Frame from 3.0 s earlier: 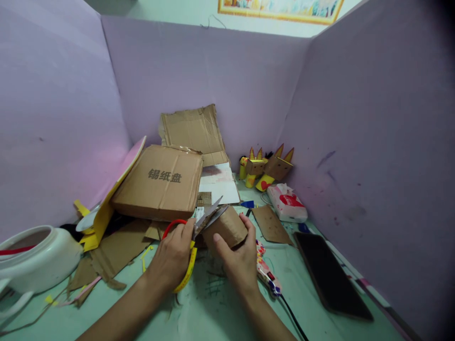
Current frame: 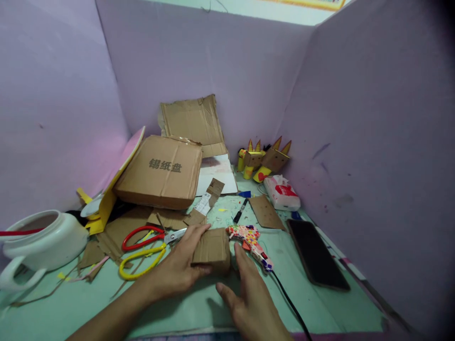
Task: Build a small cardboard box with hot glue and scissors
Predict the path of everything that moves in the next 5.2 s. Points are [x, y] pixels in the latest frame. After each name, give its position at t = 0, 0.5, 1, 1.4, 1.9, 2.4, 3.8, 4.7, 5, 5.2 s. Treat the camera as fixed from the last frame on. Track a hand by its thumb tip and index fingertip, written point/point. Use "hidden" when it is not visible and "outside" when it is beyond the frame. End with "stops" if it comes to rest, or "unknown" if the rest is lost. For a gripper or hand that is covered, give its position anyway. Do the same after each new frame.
colorful patterned hot glue gun: [250, 242] [250, 242] [250, 242] [250, 242] [250, 242] [250, 242] [250, 242] [260, 207] [249, 201] [251, 202]
cardboard scrap with white label: [205, 202] [205, 202] [205, 202] [203, 201] [226, 161] [120, 141] [115, 163] stops
plain brown cardboard strip: [171, 220] [171, 220] [171, 220] [167, 219] [160, 201] [107, 165] [103, 179] stops
left hand: [211, 267]/[213, 227] [218, 273]/[212, 225] [157, 213]/[153, 214] [149, 218]/[153, 216] [137, 205]/[132, 204] [104, 172]/[86, 164] [160, 234]/[173, 225] [187, 240]/[205, 230] [182, 259]/[205, 229] [178, 251]/[199, 224]
right hand: [221, 281]/[233, 240] [220, 288]/[226, 248] [228, 204]/[236, 189] [216, 186]/[218, 187] [241, 161]/[245, 161] [161, 136]/[162, 133] [245, 257]/[241, 228] [260, 218]/[268, 228] [252, 207]/[252, 210] [248, 234]/[238, 212]

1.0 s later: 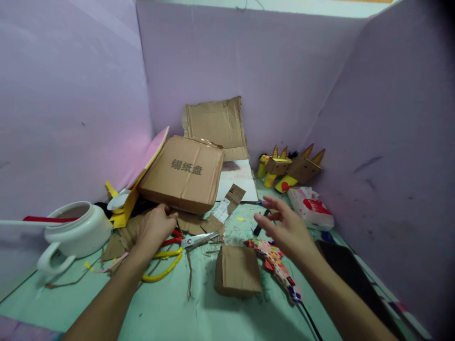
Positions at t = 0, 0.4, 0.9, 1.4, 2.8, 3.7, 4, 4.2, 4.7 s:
small cardboard box: [238, 271] [238, 271] [238, 271] [238, 271] [238, 271] [238, 271] [238, 271] [238, 271] [260, 235]
colorful patterned hot glue gun: [272, 260] [272, 260] [272, 260] [272, 260] [272, 260] [286, 221] [272, 212] stops
cardboard scrap with white label: [224, 209] [222, 207] [252, 167] [148, 140] [140, 161] stops
plain brown cardboard strip: [191, 224] [186, 222] [183, 206] [136, 163] [129, 176] stops
thin cardboard sliver: [190, 275] [190, 275] [190, 275] [190, 275] [190, 275] [190, 275] [189, 278] [188, 280] [185, 286]
left hand: [175, 214]/[171, 214] [167, 219]/[171, 217] [159, 206]/[154, 204] [131, 170]/[116, 161] [178, 237]/[190, 229] [204, 248]/[224, 240] [199, 268]/[225, 239] [195, 258]/[218, 232] [176, 252]/[189, 250]
right hand: [253, 215]/[261, 199] [236, 192]/[238, 194] [268, 169]/[273, 169] [187, 137]/[189, 134] [273, 282]/[267, 246] [287, 235]/[297, 248] [275, 220]/[275, 223] [272, 252]/[261, 224] [263, 246]/[265, 221]

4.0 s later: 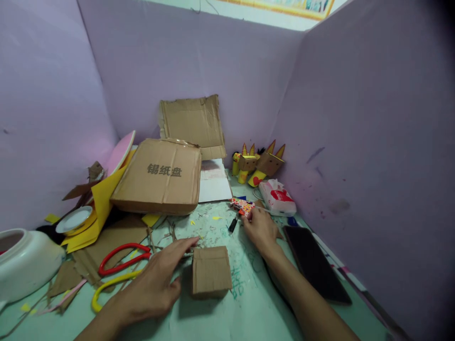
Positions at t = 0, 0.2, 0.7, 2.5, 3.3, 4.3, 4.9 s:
small cardboard box: [211, 272] [211, 272] [231, 233] [233, 229] [213, 255] stops
scissors with red and yellow handles: [144, 262] [144, 262] [144, 262] [129, 273] stops
thin cardboard sliver: [162, 295] [160, 297] [157, 303] hidden hidden hidden hidden
left hand: [171, 280]/[197, 243] [167, 270]/[191, 237] [146, 268]/[161, 262] [154, 292]/[163, 276] [200, 236]/[193, 210] [205, 235]/[210, 231] [198, 228]/[206, 232]
right hand: [247, 216]/[247, 219] [244, 247]/[233, 222] [232, 244]/[236, 218] [234, 233]/[242, 213] [231, 242]/[227, 214] [209, 245]/[206, 225] [226, 230]/[213, 227]

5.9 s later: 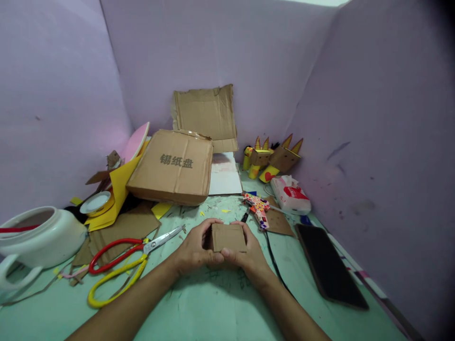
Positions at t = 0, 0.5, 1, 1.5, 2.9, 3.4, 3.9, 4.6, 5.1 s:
small cardboard box: [227, 242] [218, 251] [222, 247] [225, 253] [209, 229] [208, 228] [209, 235] [211, 240] [211, 240]
colorful patterned hot glue gun: [257, 207] [257, 207] [257, 207] [257, 207] [258, 205] [267, 199] [251, 230] [255, 232] [257, 230]
left hand: [226, 259]/[224, 226] [225, 245]/[223, 223] [218, 228]/[217, 227] [219, 237]/[226, 222] [204, 244]/[211, 207] [202, 241]/[210, 207] [204, 248]/[211, 211] [204, 251]/[216, 216] [205, 251]/[218, 216]
right hand: [221, 252]/[231, 228] [205, 283]/[231, 217] [219, 272]/[232, 224] [224, 268]/[233, 225] [254, 211]/[261, 214] [256, 212]/[254, 210] [252, 249]/[239, 240] [256, 250]/[245, 251] [256, 246]/[249, 252]

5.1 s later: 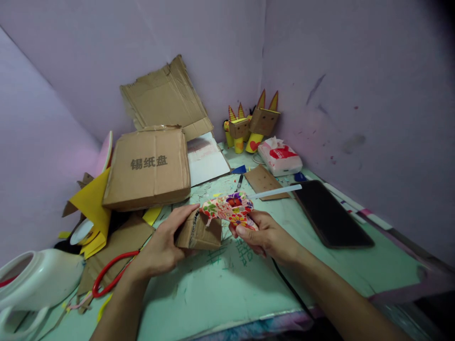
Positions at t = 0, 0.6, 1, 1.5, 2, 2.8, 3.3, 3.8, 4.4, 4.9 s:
small cardboard box: [199, 232] [198, 231] [202, 231] [204, 231] [204, 230] [210, 225] [211, 225] [212, 225] [223, 226] [218, 227]
colorful patterned hot glue gun: [232, 210] [235, 207] [254, 183] [244, 177] [248, 181] stops
left hand: [196, 245]/[200, 206] [197, 245]/[199, 207] [202, 245]/[202, 203] [205, 245]/[207, 205] [205, 241]/[206, 205] [207, 241]/[207, 207] [207, 240]/[209, 207] [210, 238]/[211, 207] [227, 238]/[221, 209] [211, 240]/[211, 197]
right hand: [235, 226]/[235, 233] [237, 223]/[239, 230] [248, 193]/[252, 197] [244, 179]/[246, 184] [211, 261]/[207, 205] [210, 244]/[208, 208] [209, 244]/[207, 210] [210, 244]/[208, 210] [224, 242]/[214, 214] [225, 234]/[210, 212]

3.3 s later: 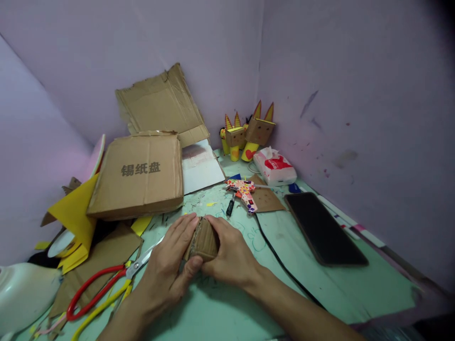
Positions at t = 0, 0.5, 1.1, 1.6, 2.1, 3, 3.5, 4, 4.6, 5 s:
small cardboard box: [202, 241] [202, 240] [215, 240] [209, 242] [193, 248] [200, 245] [200, 246] [202, 244] stops
left hand: [197, 257]/[199, 221] [200, 255]/[202, 221] [219, 254]/[213, 222] [202, 257]/[203, 209] [183, 250]/[197, 228] [199, 265]/[203, 245] [199, 264]/[207, 243] stops
right hand: [198, 261]/[199, 222] [199, 261]/[199, 223] [215, 258]/[206, 227] [216, 250]/[202, 225] [203, 253]/[197, 254] [212, 254]/[201, 259] [211, 255]/[202, 255] [214, 260]/[200, 247] [212, 259]/[200, 243] [214, 257]/[200, 240]

